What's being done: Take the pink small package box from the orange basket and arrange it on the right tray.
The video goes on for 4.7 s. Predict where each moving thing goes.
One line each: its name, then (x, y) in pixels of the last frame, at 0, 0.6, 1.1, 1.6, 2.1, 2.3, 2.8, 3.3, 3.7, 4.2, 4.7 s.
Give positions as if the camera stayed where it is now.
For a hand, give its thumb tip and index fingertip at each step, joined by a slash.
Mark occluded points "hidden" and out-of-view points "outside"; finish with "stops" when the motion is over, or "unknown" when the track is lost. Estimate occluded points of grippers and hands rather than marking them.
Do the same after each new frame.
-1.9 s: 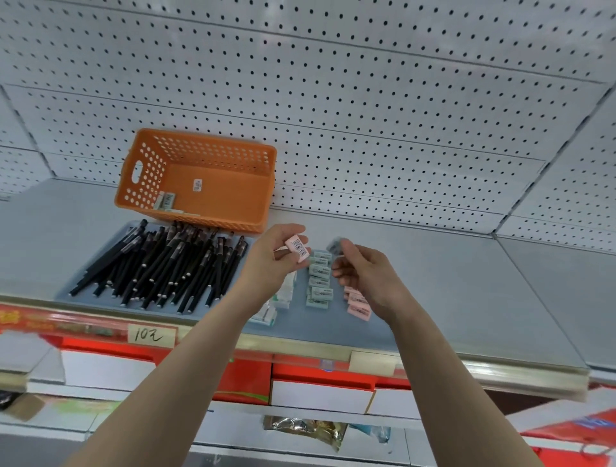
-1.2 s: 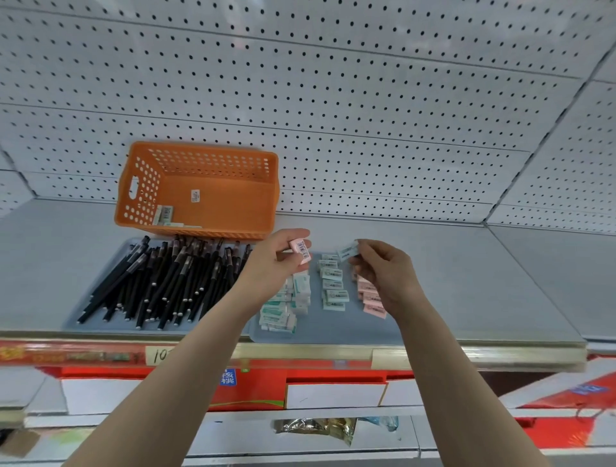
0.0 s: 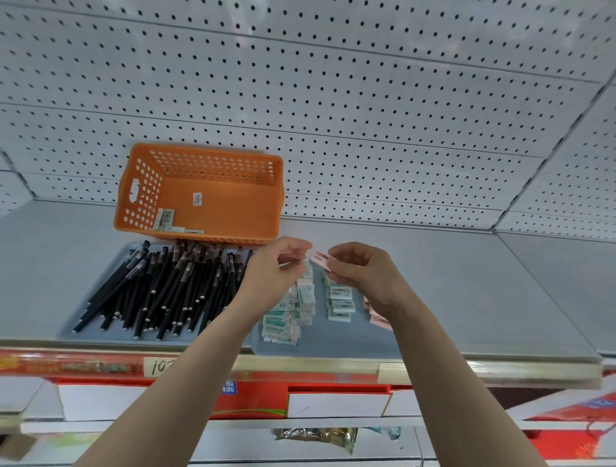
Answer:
small pink package box: (321, 260) (359, 259) (376, 289) hidden hidden hidden hidden hidden hidden hidden hidden
small green package box: (167, 218) (167, 218) (167, 218) (167, 218) (167, 218) (167, 218) (163, 216) (160, 215) (217, 204) (228, 221) (231, 218)
small white and green package box: (158, 220) (158, 220) (158, 220) (158, 220) (158, 220) hidden hidden hidden (204, 207) hidden hidden
small white and green package box: (175, 229) (175, 229) (175, 229) (175, 229) (175, 229) (175, 229) (175, 229) (175, 229) (175, 229) (214, 235) (212, 232)
black signature pen: hidden hidden hidden hidden (168, 221) (168, 221) (168, 221) (168, 221) (168, 221) (168, 221) (186, 217)
left hand: (302, 265)/(310, 249) (300, 265)/(313, 255) (332, 279)/(338, 273) (324, 274)/(329, 275) (124, 210)/(120, 184) (125, 201)/(120, 177) (122, 205)/(122, 173) (121, 207)/(117, 172) (147, 216)/(160, 189) (208, 243)/(210, 233) (205, 238)/(204, 234)
right hand: (329, 265)/(328, 257) (365, 268)/(359, 253) (395, 293)/(387, 288) (383, 264)/(375, 258) (196, 206)/(189, 199) (160, 215)/(153, 206) (137, 216)/(150, 211) (138, 225)/(140, 215) (204, 214)/(199, 206) (218, 217)/(219, 212) (222, 216)/(222, 210)

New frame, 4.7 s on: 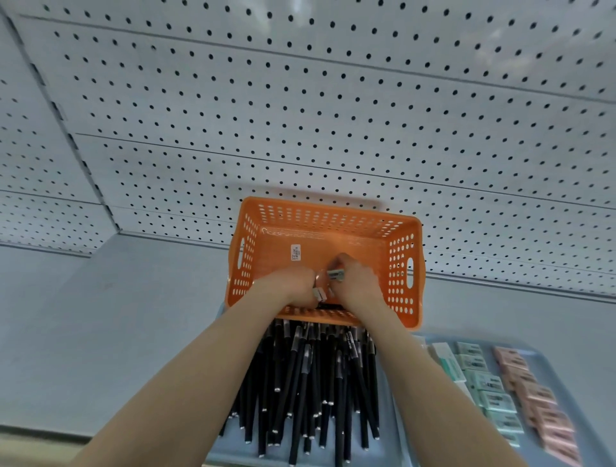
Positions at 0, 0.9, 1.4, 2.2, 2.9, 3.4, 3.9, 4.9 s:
small green package box: (336, 274) (375, 232) (499, 280) (563, 354) (502, 360) (486, 354) (478, 356) (504, 379)
small white and green package box: hidden (366, 249) (497, 301) (602, 381) (542, 388) (524, 379) (513, 378) (490, 351)
small white and green package box: (320, 294) (316, 239) (404, 258) (516, 334) (465, 336) (452, 326) (449, 321) (445, 330)
small green package box: hidden hidden (396, 268) (518, 340) (467, 345) (451, 336) stops
black signature pen: (329, 306) (341, 252) (484, 290) outside outside (603, 388) (601, 381) (607, 395)
left hand: (313, 302)/(308, 294) (307, 249)/(310, 225) (407, 268)/(405, 251) (542, 340)/(525, 340) (487, 344)/(482, 333) (465, 339)/(466, 322) (467, 331)/(467, 317) (463, 333)/(459, 328)
right hand: (332, 276)/(330, 267) (372, 236)/(371, 228) (518, 291)/(503, 281) (594, 355)/(579, 351) (526, 365)/(521, 360) (508, 362)/(501, 352) (502, 362)/(488, 357) (506, 351)/(495, 337)

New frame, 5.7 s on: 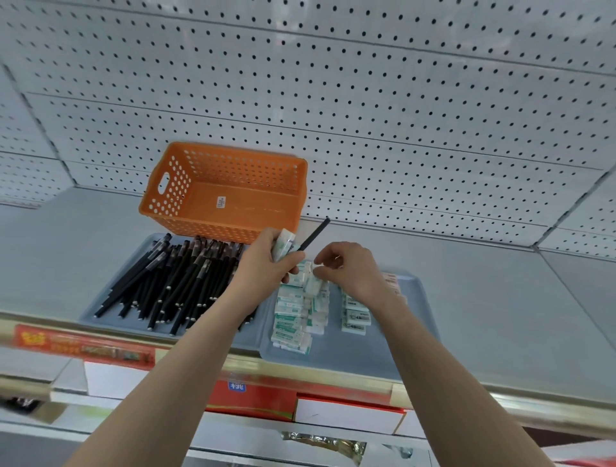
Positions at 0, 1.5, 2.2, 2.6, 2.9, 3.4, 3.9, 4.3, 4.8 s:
small white and green package box: (283, 244) (191, 254) (299, 250) (310, 258) (350, 245) (359, 264) (309, 264) (292, 270) (296, 277)
small green package box: hidden (209, 257) (355, 280) hidden hidden hidden hidden hidden hidden
left hand: (302, 251)/(293, 241) (203, 257)/(202, 252) (295, 248)/(308, 234) (304, 257)/(310, 239) (308, 278)/(316, 266) (326, 286)/(322, 271) (269, 275)/(276, 267) (282, 283)/(282, 255) (276, 307)/(282, 287)
right hand: (317, 270)/(317, 263) (221, 255)/(217, 248) (365, 281)/(362, 276) (328, 248)/(326, 252) (366, 249)/(360, 241) (377, 260)/(376, 252) (324, 251)/(317, 246) (309, 262)/(304, 257) (316, 274)/(312, 263)

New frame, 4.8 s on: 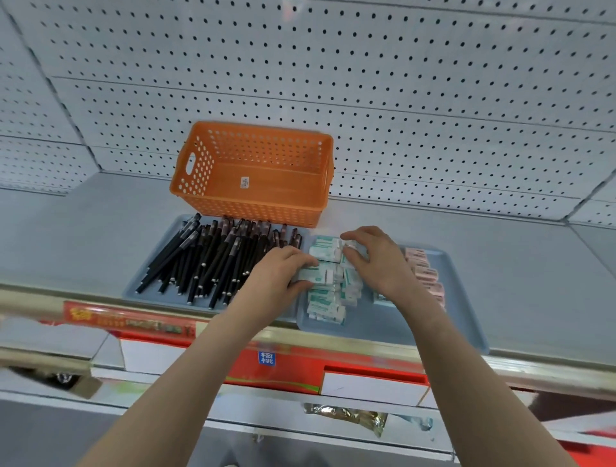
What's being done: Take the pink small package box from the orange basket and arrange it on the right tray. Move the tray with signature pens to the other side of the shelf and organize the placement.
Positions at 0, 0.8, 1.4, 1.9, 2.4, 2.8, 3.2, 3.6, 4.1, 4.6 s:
blue tray of black pens: (219, 266) (219, 266) (213, 262) (182, 260) (188, 259) (178, 258) (172, 277) (196, 303) (329, 337) outside
left hand: (310, 281)/(315, 262) (182, 251)/(186, 231) (137, 261)/(141, 261) (100, 255)/(114, 250) (130, 236)/(120, 244) (115, 237)/(112, 237) (92, 258)/(102, 231) (102, 279)/(115, 245) (247, 290)/(256, 255) (563, 320)/(535, 278)
right hand: (347, 249)/(342, 238) (315, 242)/(306, 231) (253, 271)/(265, 265) (258, 258)/(264, 256) (250, 243)/(266, 258) (239, 245)/(264, 251) (243, 261)/(272, 264) (285, 281)/(321, 280) (437, 339)/(453, 350) outside

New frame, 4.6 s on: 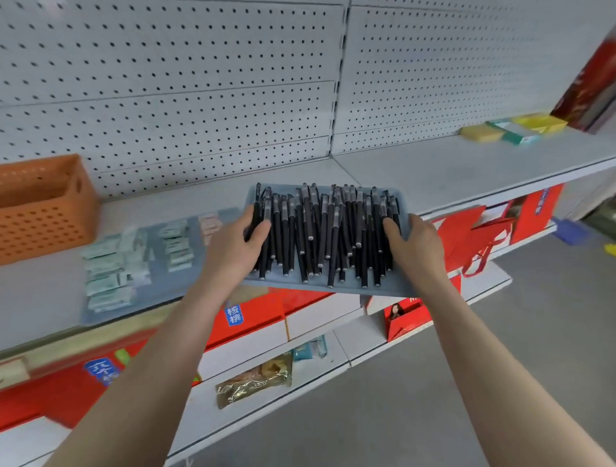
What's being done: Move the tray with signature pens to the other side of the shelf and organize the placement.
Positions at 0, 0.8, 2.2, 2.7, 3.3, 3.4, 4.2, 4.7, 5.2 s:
blue tray of black pens: (325, 238) (506, 185) (613, 145) (593, 137) (582, 149) (579, 149) (566, 150) stops
left hand: (267, 218)/(254, 198) (479, 152)/(469, 142) (598, 129)/(586, 121) (588, 123)/(572, 116) (587, 139)/(570, 135) (585, 139)/(569, 136) (591, 136)/(577, 131) (604, 141)/(596, 136) outside/(601, 139)
right hand: (389, 219)/(398, 230) (567, 184)/(571, 199) outside outside (609, 132)/(606, 134) (605, 131)/(603, 133) (595, 127)/(593, 129) (595, 126)/(593, 128) (578, 122)/(568, 125)

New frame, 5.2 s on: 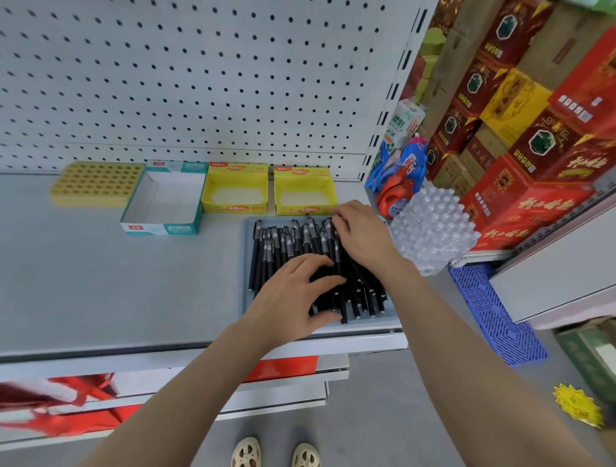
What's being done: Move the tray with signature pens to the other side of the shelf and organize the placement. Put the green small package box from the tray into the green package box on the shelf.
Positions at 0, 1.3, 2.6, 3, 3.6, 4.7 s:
left hand: (340, 312)/(340, 277) (355, 331)/(340, 276) outside outside outside outside
right hand: (338, 217)/(332, 214) (343, 245)/(339, 232) outside outside outside outside

